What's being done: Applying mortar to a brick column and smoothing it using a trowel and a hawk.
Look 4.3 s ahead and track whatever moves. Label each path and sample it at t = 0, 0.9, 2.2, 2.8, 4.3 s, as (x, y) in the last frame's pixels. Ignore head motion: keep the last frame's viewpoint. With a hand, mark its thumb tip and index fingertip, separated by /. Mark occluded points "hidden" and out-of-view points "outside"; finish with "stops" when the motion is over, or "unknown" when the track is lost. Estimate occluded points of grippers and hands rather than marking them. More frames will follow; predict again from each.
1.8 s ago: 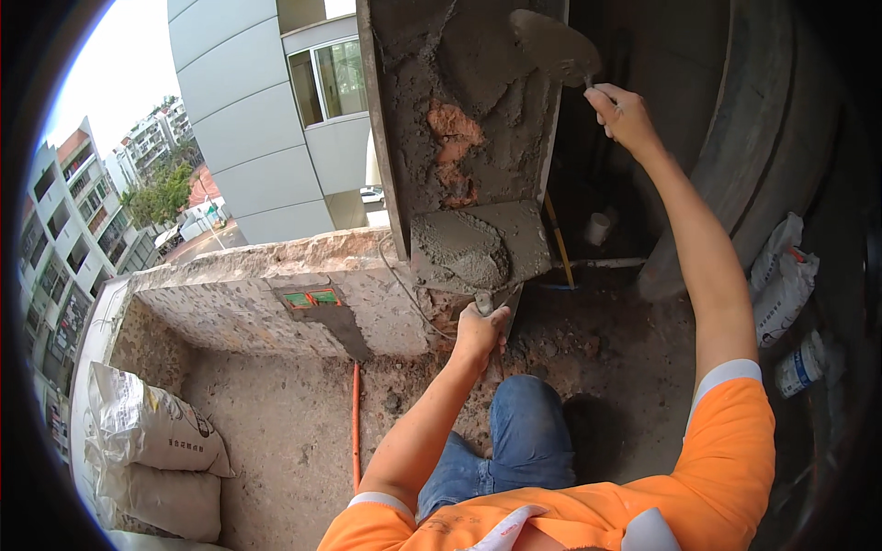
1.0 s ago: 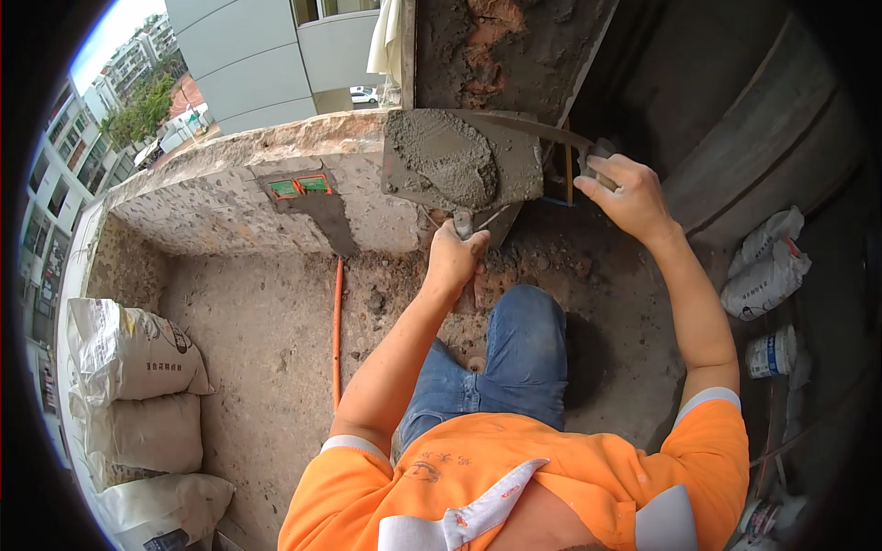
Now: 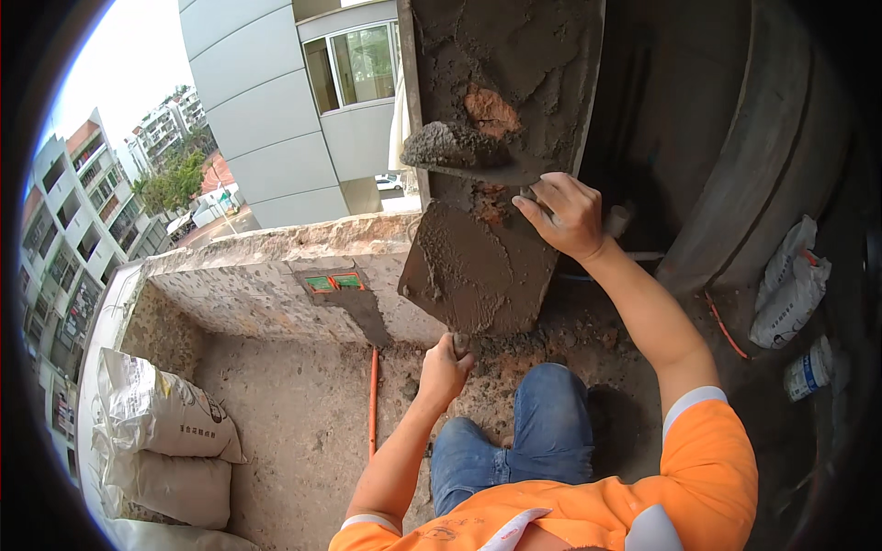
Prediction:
steel trowel with wooden handle: (482, 172) (465, 82) (505, 89) (533, 200) (581, 411)
rectangular plastering hawk: (475, 273) (453, 284) (446, 302) (472, 297) (507, 374)
black mortar bucket: (606, 424) (606, 424) (606, 424) (606, 424) (598, 407)
left hand: (469, 353)/(457, 347) (479, 349)/(466, 351) (468, 363)/(456, 366) (487, 362)/(475, 363) (556, 424)/(551, 410)
right hand: (520, 203)/(530, 189) (507, 107)/(516, 96) (539, 117)/(545, 110) (568, 221)/(559, 236) (584, 431)/(586, 432)

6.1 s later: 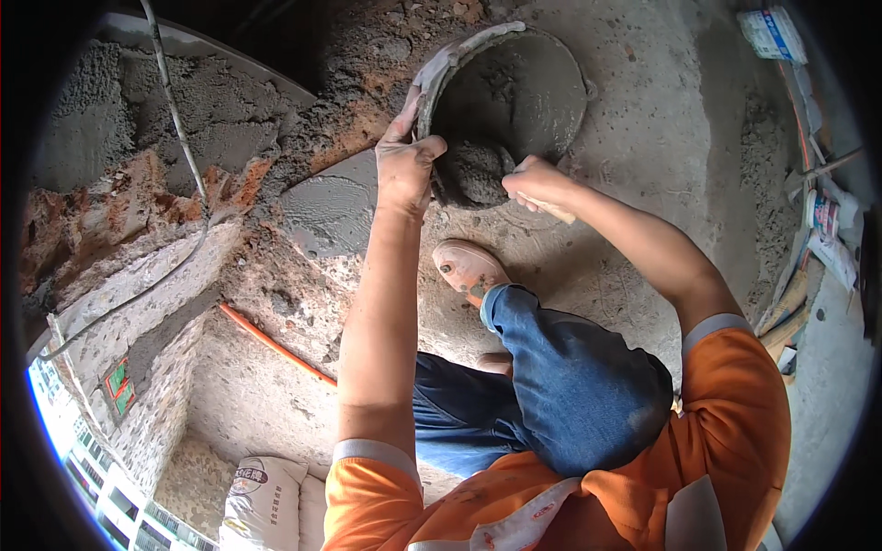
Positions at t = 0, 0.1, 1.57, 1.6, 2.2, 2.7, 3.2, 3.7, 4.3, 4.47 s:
steel trowel with wooden handle: (489, 178) (488, 181) (386, 229) (374, 237) (281, 383) hidden hidden hidden hidden hidden
rectangular plastering hawk: (335, 209) (335, 209) (326, 253) (327, 252) (244, 356) hidden hidden hidden hidden hidden
black mortar bucket: (504, 113) (506, 117) (513, 129) stops
left hand: (441, 147)/(426, 93) (447, 156)/(434, 101) (411, 278)/(397, 271) (412, 275)/(396, 266) (387, 344)/(373, 343) (386, 403)/(357, 388) (147, 299)/(159, 329) (154, 308)/(169, 326) (178, 379)/(188, 384) (158, 399)/(167, 397)
right hand: (508, 188)/(516, 198) (509, 193)/(516, 204) (424, 263)/(438, 261) (404, 282)/(419, 274) (424, 396)/(417, 370) unknown

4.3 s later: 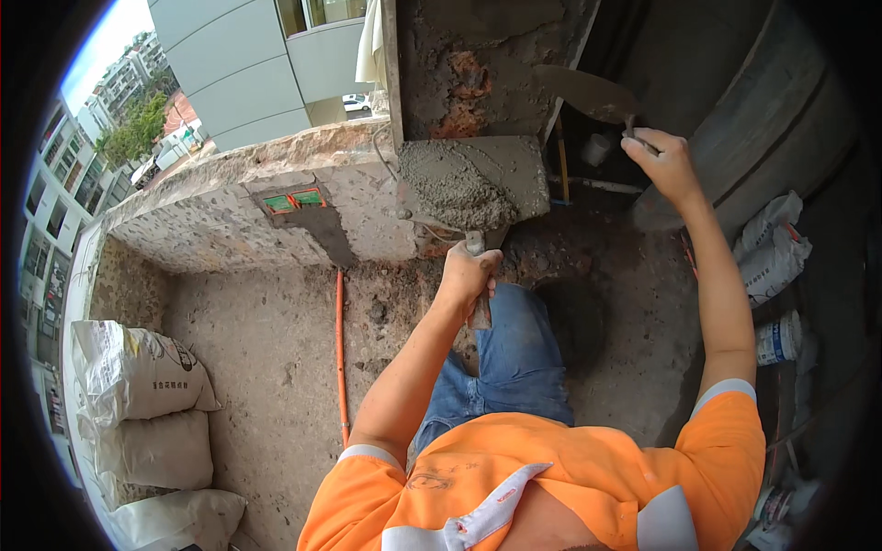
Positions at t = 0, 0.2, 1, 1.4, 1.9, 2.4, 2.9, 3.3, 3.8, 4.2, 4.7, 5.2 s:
steel trowel with wooden handle: (595, 96) (518, 210) (477, 151) (484, 147) (439, 47) outside outside outside outside outside (441, 207) (449, 218)
rectangular plastering hawk: (473, 183) (450, 174) (454, 198) (447, 171) (413, 218) (403, 222) (404, 212) (392, 228) (406, 212) (419, 209) (404, 198) (397, 193)
left hand: (499, 252)/(490, 256) (482, 245)/(473, 249) (468, 285)/(458, 266) (450, 260)/(437, 247) (432, 302)/(422, 299) (424, 300)/(419, 289) (428, 291)/(421, 284) (423, 302)/(415, 301) (434, 290)/(425, 290) (441, 287)/(434, 285) (433, 268)/(425, 268) (422, 268)/(414, 264)
right hand: (628, 141)/(634, 135) (562, 234)/(572, 217) (506, 191)/(519, 180) (532, 177)/(543, 164) (448, 91)/(459, 96) (523, 19)/(525, 29) outside outside outside outside (489, 236)/(496, 219) (493, 243)/(500, 226)

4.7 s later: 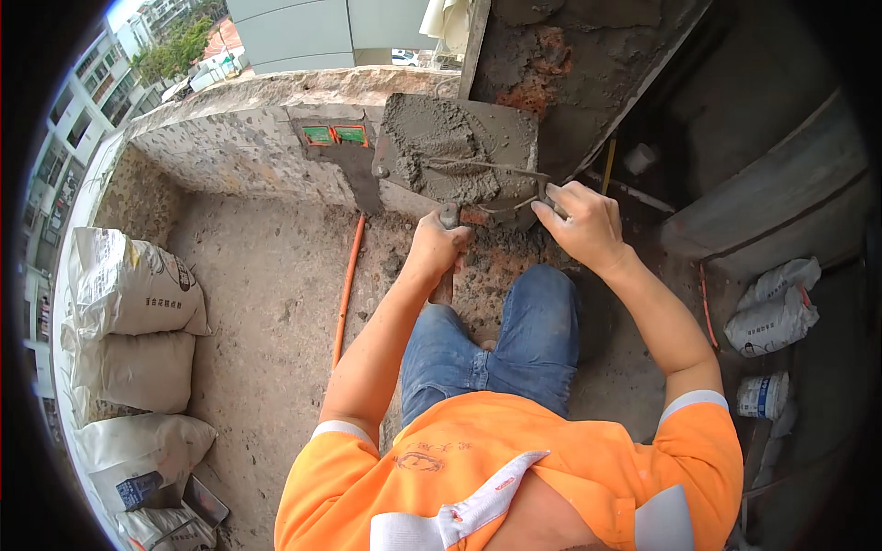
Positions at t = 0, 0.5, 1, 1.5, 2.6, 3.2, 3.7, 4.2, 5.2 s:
steel trowel with wooden handle: (496, 168) (501, 181) (551, 143) (604, 48) hidden (549, 229) (597, 351) (581, 348) (577, 292)
rectangular plastering hawk: (456, 150) (452, 144) (512, 131) (530, 168) (517, 177) (510, 236) (495, 291) (532, 289) (532, 289)
black mortar bucket: (587, 311) (587, 311) (587, 311) (587, 311) (587, 311) (587, 311) (587, 311) (587, 311) (598, 294)
left hand: (469, 230)/(461, 228) (458, 228)/(450, 222) (478, 221)/(479, 208) (489, 260)/(484, 252) (481, 266)/(472, 262) (480, 312)/(471, 309) (462, 342)/(457, 344) (532, 304)/(521, 293) (560, 276)/(575, 260)
right hand: (539, 210)/(549, 194) (541, 219)/(552, 203) (583, 190)/(594, 180) (633, 79)/(636, 83) (756, 20)/(764, 30) (582, 256)/(573, 273) (602, 376)/(596, 385) (577, 365)/(571, 372) (561, 297)/(552, 303)

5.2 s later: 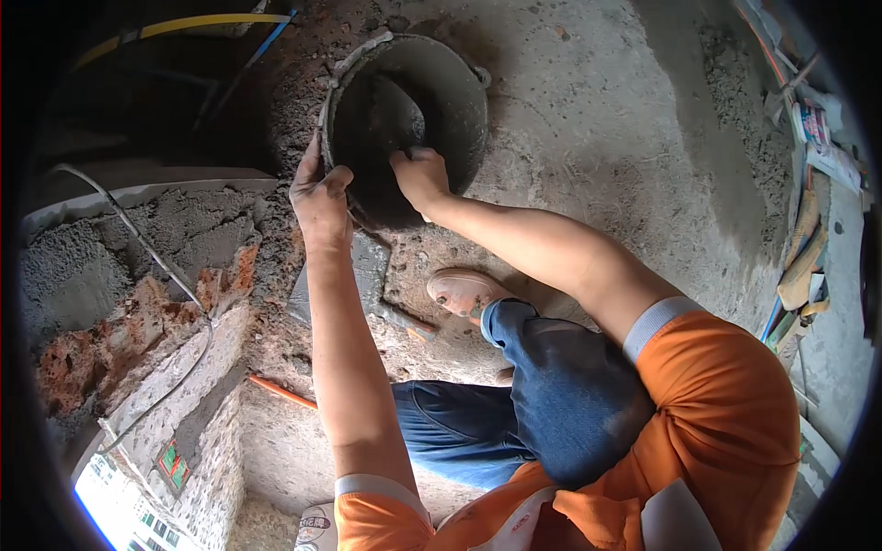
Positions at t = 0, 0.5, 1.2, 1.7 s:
steel trowel with wooden handle: (400, 118) (415, 137) (441, 113) (457, 100)
black mortar bucket: (407, 129) (421, 127) (428, 125) (433, 123)
left hand: (347, 174)/(330, 129) (362, 150)/(355, 102) (374, 137)/(373, 93) (392, 126)/(386, 87)
right hand: (396, 153)/(401, 169) (451, 149)/(457, 141) (492, 137)/(487, 127) (509, 131)/(507, 126)

